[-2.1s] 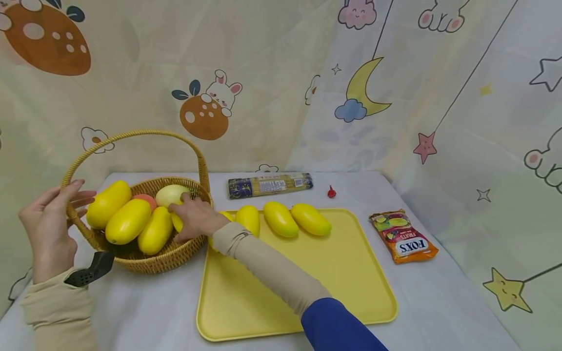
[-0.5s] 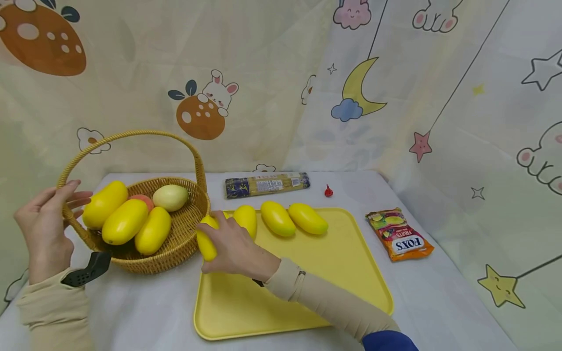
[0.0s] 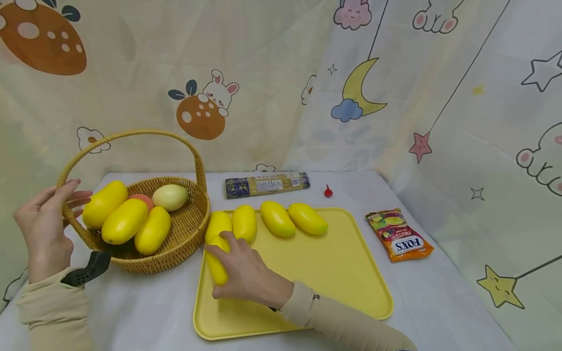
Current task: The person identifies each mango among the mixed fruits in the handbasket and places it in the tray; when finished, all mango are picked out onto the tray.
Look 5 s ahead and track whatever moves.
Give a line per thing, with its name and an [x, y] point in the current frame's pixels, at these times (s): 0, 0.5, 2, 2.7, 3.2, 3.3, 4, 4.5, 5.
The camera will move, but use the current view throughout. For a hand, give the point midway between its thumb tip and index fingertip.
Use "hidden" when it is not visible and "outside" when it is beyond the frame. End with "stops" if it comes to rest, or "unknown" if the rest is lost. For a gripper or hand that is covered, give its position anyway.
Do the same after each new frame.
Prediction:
yellow mango: [219, 260] [220, 275] [220, 287] stops
yellow mango: [153, 231] [153, 231] [153, 231] [153, 231] [151, 235] [151, 235] [156, 235] [166, 233] [168, 225]
right hand: [209, 270] [211, 285] [200, 254] [165, 233] [152, 237] [151, 238] [146, 244] [158, 242] [167, 229]

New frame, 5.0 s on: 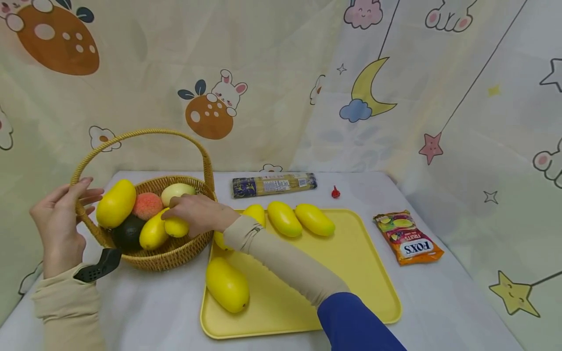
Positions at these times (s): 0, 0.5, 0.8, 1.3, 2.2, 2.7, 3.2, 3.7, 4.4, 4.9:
yellow mango: [177, 223] [192, 229] [213, 238] [244, 259] [258, 277] [258, 278] [262, 269] stops
right hand: [175, 227] [188, 235] [207, 247] [244, 264] [257, 282] [254, 286] [252, 285] [245, 271] [201, 239] [168, 221]

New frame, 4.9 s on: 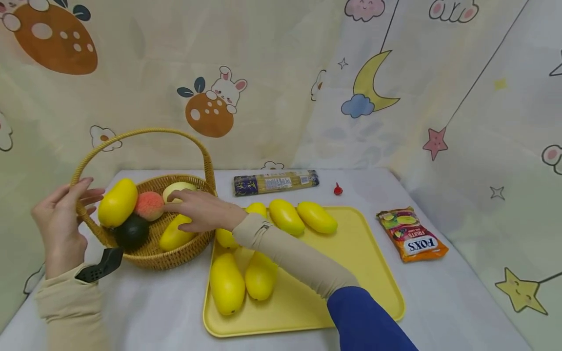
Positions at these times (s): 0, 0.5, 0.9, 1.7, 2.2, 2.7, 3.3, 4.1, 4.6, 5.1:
yellow mango: [118, 203] [118, 203] [118, 203] [122, 203] [125, 206] [135, 204] [179, 207] [258, 240] [282, 250] [285, 259]
right hand: [169, 221] [143, 207] [126, 203] [118, 206] [117, 207] [129, 209] [176, 212] [259, 245] [284, 256] [285, 264]

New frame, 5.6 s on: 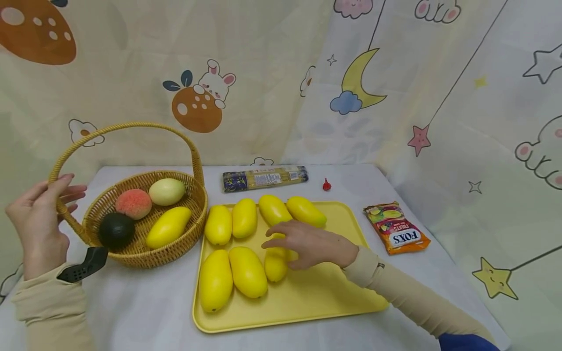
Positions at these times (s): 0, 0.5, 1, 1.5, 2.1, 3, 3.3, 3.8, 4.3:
yellow mango: [169, 227] [169, 227] [169, 227] [166, 229] [164, 232] [177, 204] [221, 203] [278, 217] [308, 227]
right hand: [276, 257] [239, 235] [182, 225] [165, 224] [163, 230] [178, 204] [221, 203] [276, 220] [310, 228]

